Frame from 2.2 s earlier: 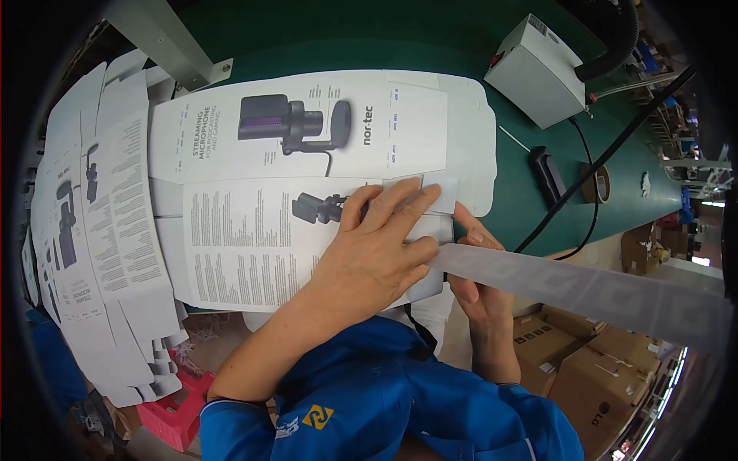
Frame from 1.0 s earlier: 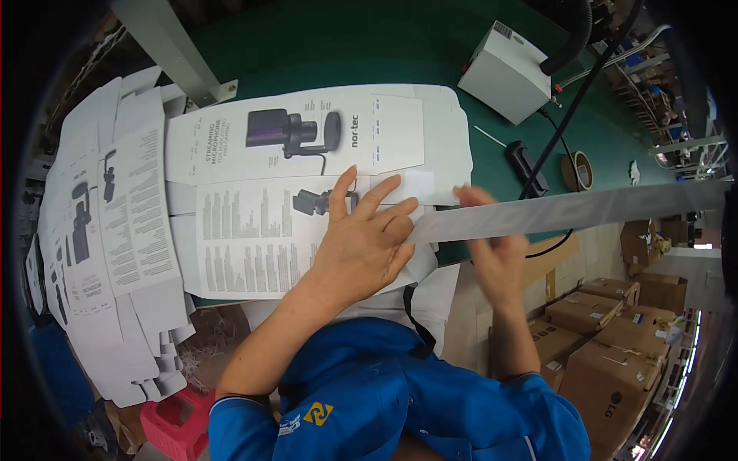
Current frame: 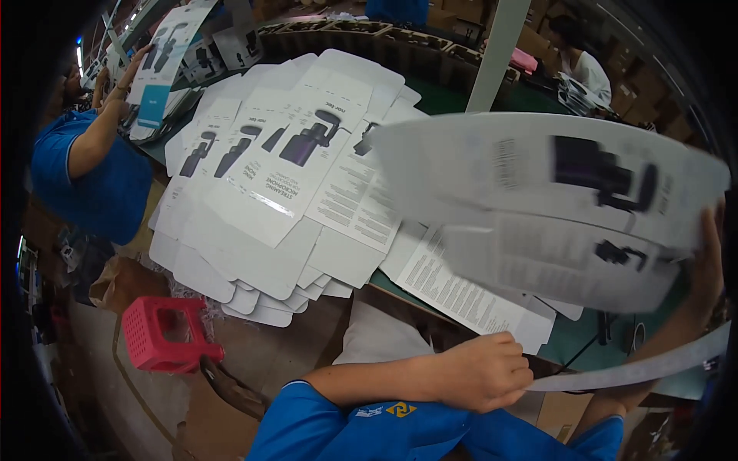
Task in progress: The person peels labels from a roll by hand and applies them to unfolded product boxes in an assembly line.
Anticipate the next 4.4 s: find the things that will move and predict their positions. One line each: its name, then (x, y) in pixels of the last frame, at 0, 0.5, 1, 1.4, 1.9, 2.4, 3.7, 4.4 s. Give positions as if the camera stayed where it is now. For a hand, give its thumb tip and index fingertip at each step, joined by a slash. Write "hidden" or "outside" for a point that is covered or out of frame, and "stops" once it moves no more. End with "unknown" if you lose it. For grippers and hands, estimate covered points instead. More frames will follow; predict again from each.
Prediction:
long translucent label backing strip: (628, 373) (613, 379) (610, 304) (622, 359) (608, 294) (593, 254) (614, 354) (610, 373)
flat white microphone box: (542, 213) (335, 165) (343, 171) stops
small square white label: hidden hidden hidden hidden hidden (556, 331) (554, 302) (552, 298)
left hand: (514, 389)/(512, 379) (486, 381)/(484, 370) (517, 301)/(504, 313) (565, 324)/(566, 311) (575, 311)/(570, 310) (541, 288)/(538, 284) (532, 327)/(537, 320) (534, 337)/(540, 323)
right hand: (706, 196)/(703, 185) (391, 16)/outside (545, 280)/(531, 269) (558, 334)/(557, 324) (561, 326)/(577, 318) (563, 351)/(567, 342) (572, 332)/(559, 315) (547, 333)/(554, 309)

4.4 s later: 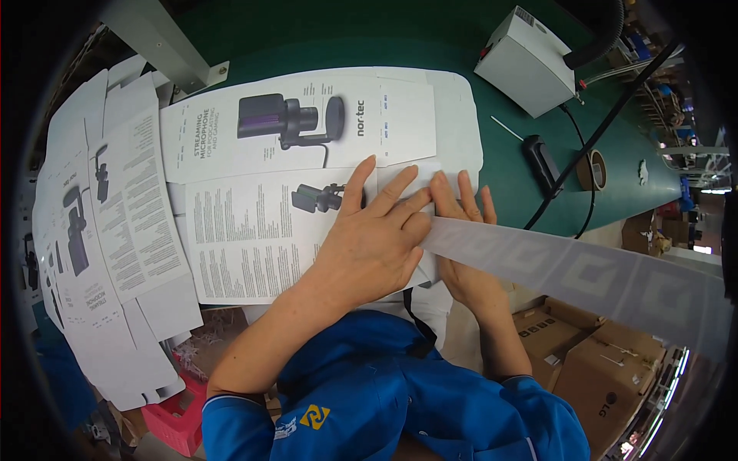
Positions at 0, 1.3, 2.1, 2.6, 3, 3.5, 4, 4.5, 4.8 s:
long translucent label backing strip: (565, 269) (583, 334) (548, 254) (515, 236) (387, 114) (288, 25) (507, 298) (534, 303) (456, 152)
flat white microphone box: (314, 176) (293, 162) (289, 174) (287, 173) (273, 168) (320, 122) (258, 84) (71, 221) (80, 202)
left hand: (417, 248)/(417, 223) (380, 354)/(370, 353) (338, 297)/(332, 298) (327, 301)/(317, 300) (220, 259)/(232, 239) (188, 231)/(198, 225) (301, 372)/(301, 358) (299, 357)/(303, 344) (252, 278)/(263, 273)
right hand: (440, 226)/(436, 187) (386, 92)/(413, 55) (341, 184)/(342, 100) (407, 190)/(411, 157) (364, 190)/(378, 148) (478, 146)/(489, 106) (613, 72)/(627, 35) unknown

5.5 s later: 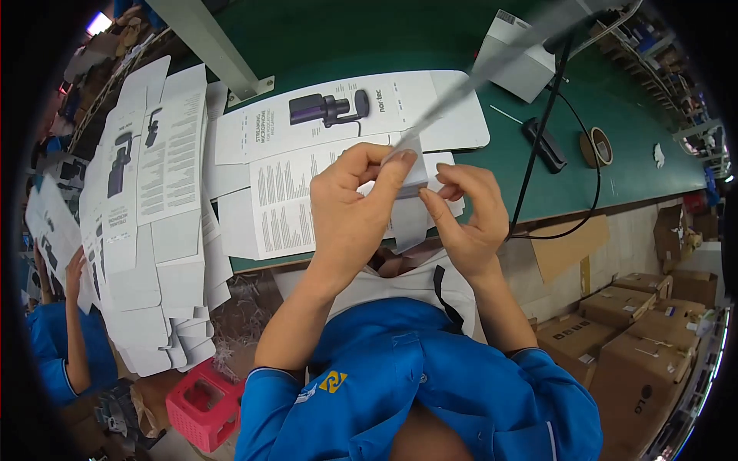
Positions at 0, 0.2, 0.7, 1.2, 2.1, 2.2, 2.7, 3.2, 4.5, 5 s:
long translucent label backing strip: (467, 90) (481, 88) (443, 63) (566, 105) (571, 157) (568, 141) (575, 151) (589, 156) (582, 239) (472, 122)
flat white microphone box: (329, 152) (329, 152) (329, 152) (329, 152) (329, 152) (329, 152) (329, 152) (333, 147) (265, 42) (157, 194)
small square white label: (413, 173) (414, 172) (453, 140) (445, 137) (445, 143) (443, 144) (443, 144) hidden hidden hidden
left hand: (407, 163)/(406, 162) (412, 161)/(408, 165) (384, 171)/(383, 167) (452, 194)/(444, 190) (439, 190)/(436, 177) (439, 190)/(436, 177) (442, 190)/(439, 171) (450, 205)/(450, 182) (371, 316)/(361, 302) (323, 296)/(314, 287)
right hand: (421, 194)/(431, 176) (424, 193)/(428, 174) (475, 170)/(467, 150) (490, 157)/(465, 147) (477, 170)/(465, 152) (483, 170)/(487, 146) (456, 182)/(450, 148) (453, 123)/(464, 104) unknown

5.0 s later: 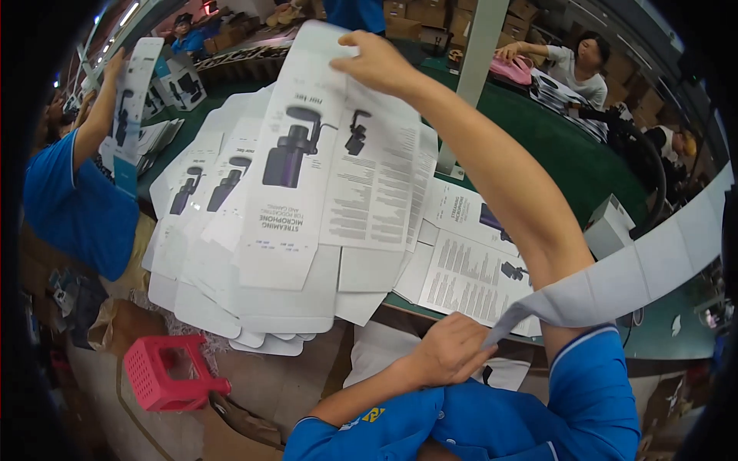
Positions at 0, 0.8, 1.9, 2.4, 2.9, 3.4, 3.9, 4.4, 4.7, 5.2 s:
long translucent label backing strip: (611, 288) (607, 352) (616, 286) (607, 265) (627, 279) (616, 329) (615, 327) (619, 311) (620, 329) (626, 319)
flat white microphone box: (326, 190) (314, 186) (315, 165) stops
small square white label: hidden hidden hidden (556, 305) (564, 281) (558, 284) stops
left hand: (486, 351)/(489, 343) (494, 367)/(497, 359) (566, 308)/(563, 302) (555, 298)/(548, 298) (547, 301)/(548, 297) (541, 322)/(542, 317) (539, 323)/(543, 311) (537, 321)/(540, 308) (543, 318)/(543, 305) (545, 319)/(545, 309)
right hand: (336, 62)/(342, 47) (401, 197)/(394, 201) (556, 319)/(559, 314) (546, 320)/(558, 314) (577, 299)/(569, 290) (576, 303)/(563, 291) (572, 303)/(560, 294) (570, 310)/(575, 292) (556, 300)/(560, 281) (565, 315)/(568, 299)

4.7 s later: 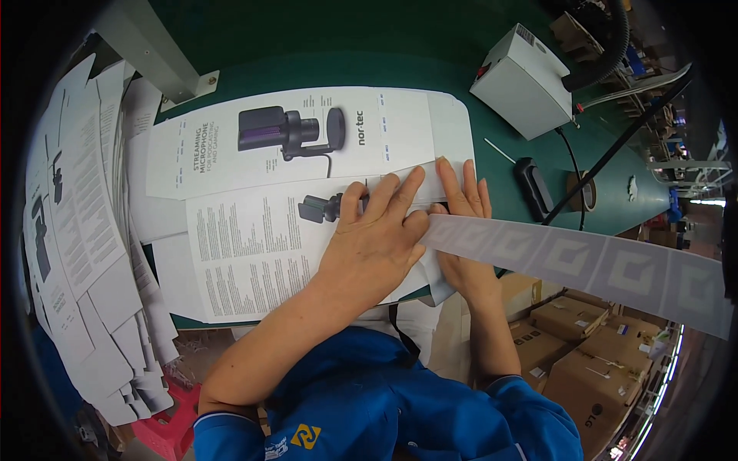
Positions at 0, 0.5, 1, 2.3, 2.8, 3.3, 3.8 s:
long translucent label backing strip: (571, 258) (582, 238) (566, 368) (538, 360) (553, 363) (569, 265) (581, 192)
flat white microphone box: (300, 187) (300, 187) (292, 168) (100, 248) (93, 248) (65, 213) (65, 213)
left hand: (420, 247)/(413, 225) (423, 250)/(419, 232) (409, 335)/(408, 330) (309, 372)/(293, 375) (340, 374)/(329, 374) (305, 330)/(303, 327) (434, 288)/(412, 264)
right hand: (439, 209)/(439, 174) (462, 230)/(462, 201) (422, 121)/(428, 127) unknown

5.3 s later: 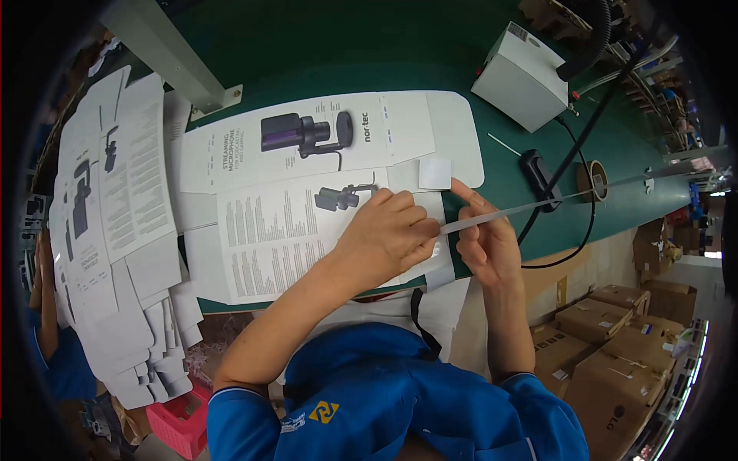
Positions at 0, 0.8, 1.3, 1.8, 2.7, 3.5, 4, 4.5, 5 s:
long translucent label backing strip: (559, 199) (564, 218) (573, 196) (554, 193) (546, 354) (520, 287) (501, 143) (507, 147) (479, 141)
flat white microphone box: (314, 181) (314, 181) (314, 181) (314, 181) (345, 136) (100, 240) (103, 213) stops
small square white label: hidden hidden hidden hidden hidden hidden hidden (429, 243) (409, 261)
left hand: (428, 240)/(426, 237) (423, 228)/(417, 216) (421, 221)/(414, 208) (425, 226)/(429, 202) (400, 339)/(387, 342) (341, 337)/(341, 330) (333, 245)/(339, 259) (432, 244)/(424, 227) (401, 238)/(395, 230)
right hand: (478, 203)/(451, 185) (482, 198)/(451, 186) (445, 201)/(439, 169) (450, 221)/(446, 191) (596, 90)/(589, 73) (83, 114)/(83, 75) (393, 227)/(369, 206) (431, 253)/(445, 233) (429, 275)/(432, 276)

